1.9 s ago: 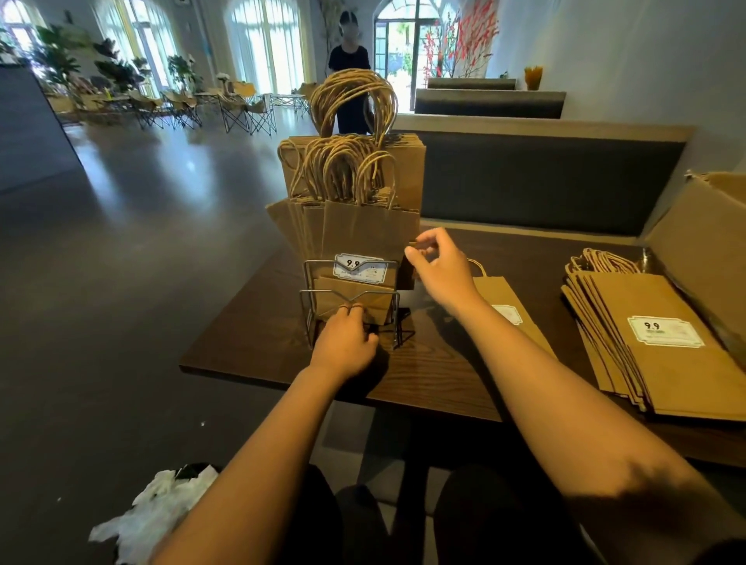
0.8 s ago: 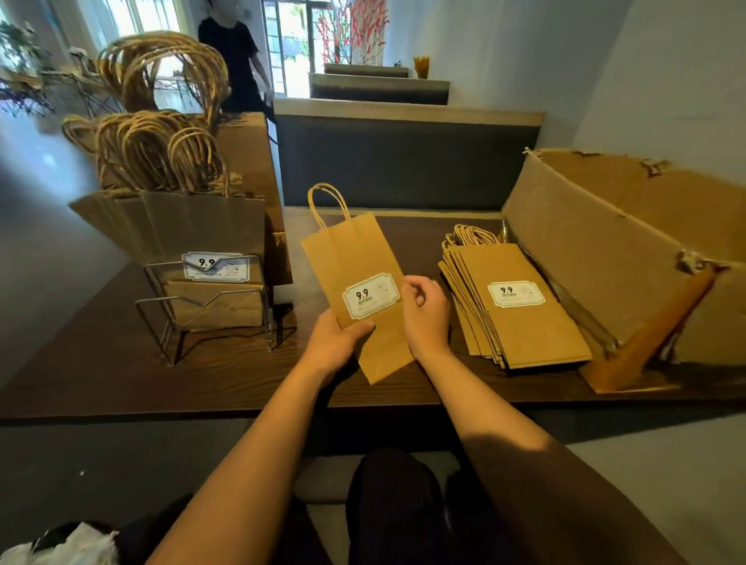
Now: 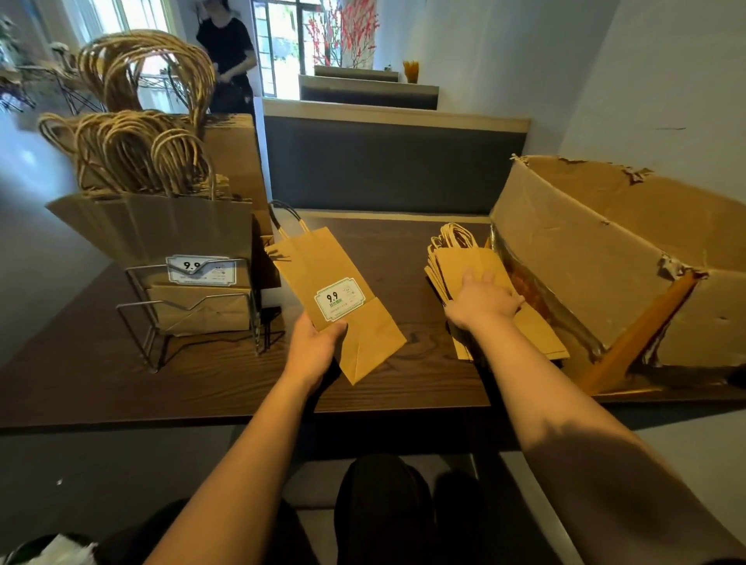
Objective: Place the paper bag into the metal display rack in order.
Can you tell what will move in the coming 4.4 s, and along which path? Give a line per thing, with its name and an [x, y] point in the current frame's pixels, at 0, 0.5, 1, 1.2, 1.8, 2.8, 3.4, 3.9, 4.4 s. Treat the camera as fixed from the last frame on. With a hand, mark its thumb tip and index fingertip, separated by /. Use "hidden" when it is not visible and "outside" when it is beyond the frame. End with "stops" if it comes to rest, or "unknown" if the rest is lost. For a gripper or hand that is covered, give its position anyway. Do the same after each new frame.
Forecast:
bunch of brown paper bags: [335, 298] [336, 305] [323, 297] [327, 297] [329, 302] [352, 261] [313, 153] [214, 147] [223, 160]
left hand: [343, 322]/[336, 298] [339, 321]/[336, 297] [342, 324]/[335, 298] [335, 321]/[326, 294] [330, 316]/[321, 295] [327, 302]/[329, 280] [182, 240]/[191, 223] [168, 284]/[162, 258] [167, 285]/[159, 259]
right hand: [451, 306]/[472, 271] [404, 270]/[412, 244] [340, 280]/[336, 257] [392, 294]/[409, 267] [428, 247]/[456, 225] [359, 276]/[369, 270] [302, 248]/[304, 228] [217, 222]/[240, 217] [224, 238]/[233, 234]

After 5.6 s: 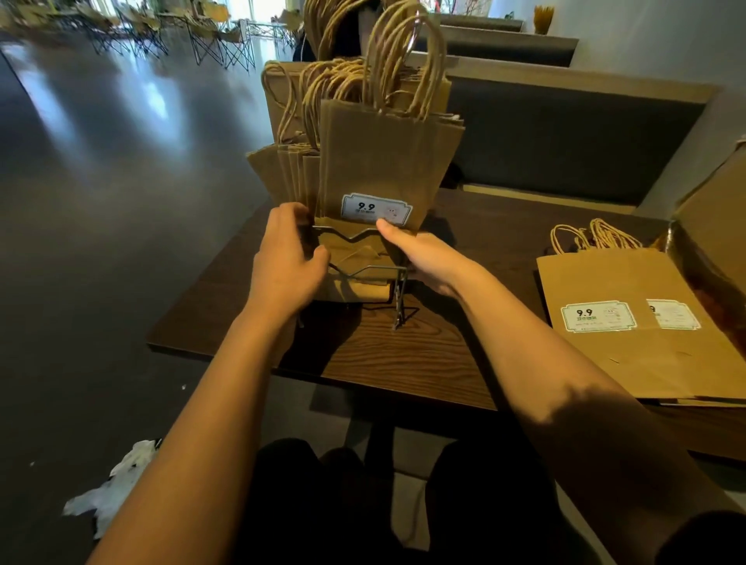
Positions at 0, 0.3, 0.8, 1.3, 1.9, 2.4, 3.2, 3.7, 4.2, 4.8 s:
bunch of brown paper bags: [382, 181] [376, 180] [378, 182] [376, 198] [376, 205] [361, 224] stops
bunch of brown paper bags: [599, 320] [599, 320] [599, 320] [599, 320] [599, 320] [599, 320] [599, 320] [599, 320] [587, 318] [552, 318]
left hand: [326, 242]/[309, 206] [303, 246]/[291, 227] [368, 323]/[366, 303] [371, 327]/[365, 293] [366, 309]/[341, 264] [361, 323]/[337, 289] [362, 313]/[350, 267] [394, 327]/[372, 289] [446, 326]/[420, 301] [560, 350]/[533, 317]
right hand: [373, 219]/[369, 229] [386, 222]/[383, 245] [390, 223]/[385, 237] [390, 215]/[384, 237] [383, 249]/[401, 278] [386, 282]/[400, 271] [391, 275]/[403, 274] [431, 251]/[425, 243] [549, 297]/[566, 278] [547, 302]/[582, 280]

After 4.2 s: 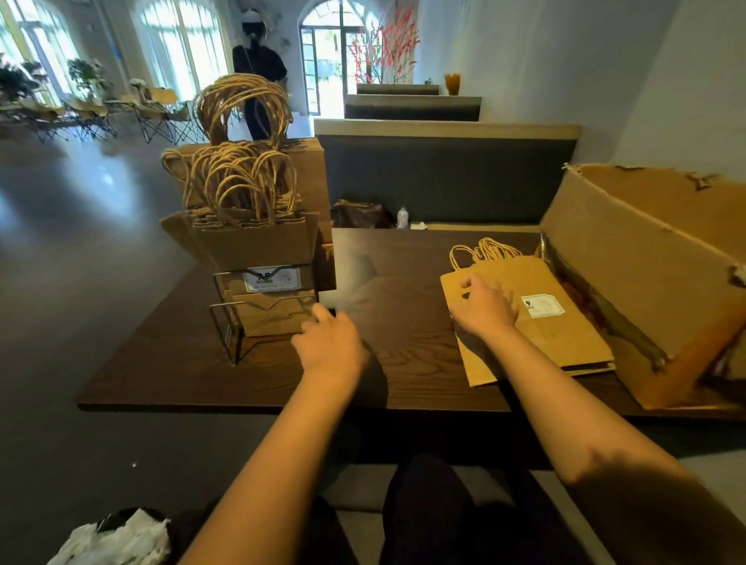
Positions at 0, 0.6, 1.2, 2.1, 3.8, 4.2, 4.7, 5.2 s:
bunch of brown paper bags: [490, 320] [462, 323] [441, 322] [422, 327] [385, 262] [361, 183] [294, 251] [283, 253]
left hand: [359, 342]/[337, 324] [457, 348]/[438, 325] [414, 333]/[407, 315] [400, 335]/[398, 317] [367, 330]/[356, 298] [319, 265]/[310, 234] [239, 277]/[240, 258] [247, 292]/[241, 285]
right hand: [450, 306]/[463, 288] [450, 311]/[477, 289] [480, 315]/[509, 294] [424, 328]/[460, 297] [388, 324]/[392, 301] [357, 266]/[364, 248] unknown

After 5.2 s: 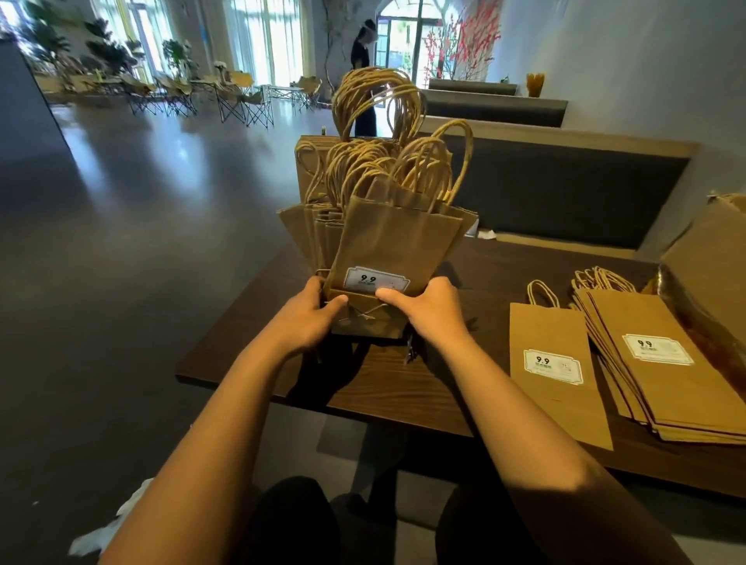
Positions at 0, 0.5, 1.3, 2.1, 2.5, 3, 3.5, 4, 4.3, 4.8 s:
bunch of brown paper bags: [388, 259] [376, 272] [379, 281] [381, 287] stops
bunch of brown paper bags: [554, 366] [554, 366] [554, 366] [554, 366] [554, 366] [548, 362] [505, 362] [485, 351] stops
left hand: [345, 294]/[336, 283] [335, 321]/[333, 303] [335, 299]/[325, 292] [334, 296]/[304, 299] [366, 316]/[360, 329] [504, 390]/[496, 374] [523, 391]/[512, 363] [494, 376]/[484, 353] [483, 364]/[479, 355] [453, 339]/[458, 340]
right hand: [377, 285]/[396, 284] [386, 295]/[386, 296] [399, 289]/[400, 297] [400, 293]/[405, 287] [430, 294]/[435, 285] [522, 367]/[554, 347] [602, 353]/[639, 334] [609, 354]/[612, 345] [540, 343]/[539, 337] [487, 352]/[517, 343]

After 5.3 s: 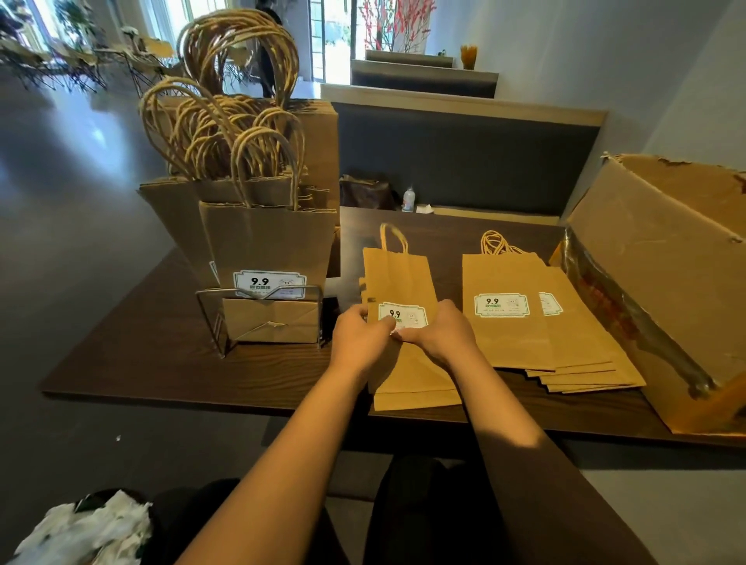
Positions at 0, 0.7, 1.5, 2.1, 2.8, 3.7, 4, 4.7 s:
bunch of brown paper bags: [404, 320] [449, 248] [442, 197] [315, 189] [292, 235] [270, 264] [266, 265] [260, 274]
left hand: [392, 321]/[388, 314] [391, 276]/[389, 256] [302, 269]/[296, 240] [257, 320]/[240, 289] [239, 323]/[204, 286] [246, 321]/[209, 281] [235, 312]/[187, 284] [344, 316]/[345, 315]
right hand: [388, 334]/[428, 319] [444, 278]/[467, 256] [399, 269]/[408, 258] [314, 255]/[326, 259] [301, 275]/[308, 278] [287, 267]/[300, 275] [286, 273]/[302, 266] [408, 286]/[413, 278]

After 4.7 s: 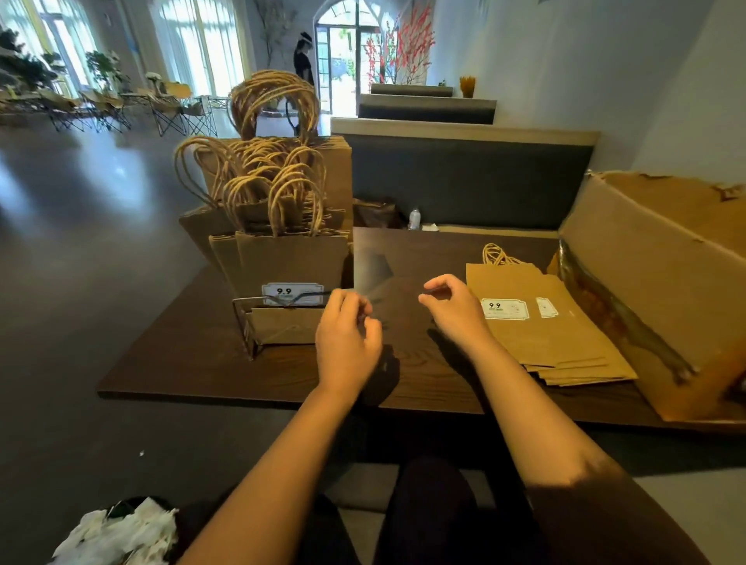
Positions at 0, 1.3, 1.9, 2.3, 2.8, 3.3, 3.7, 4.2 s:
bunch of brown paper bags: [507, 311] [419, 318] [422, 326] [422, 324] [448, 287] [437, 284] [475, 241] [357, 210]
left hand: [364, 319]/[366, 318] [415, 340]/[398, 320] [425, 357]/[420, 334] [413, 343]/[414, 325] [404, 317]/[394, 293] [407, 325]/[410, 293] [395, 286]/[406, 267] [278, 299]/[251, 258]
right hand: [420, 294]/[424, 287] [442, 326]/[459, 314] [437, 324]/[459, 305] [425, 334]/[458, 303] [454, 315]/[463, 293] [439, 329]/[443, 312] [436, 307]/[448, 310] [344, 252]/[352, 254]

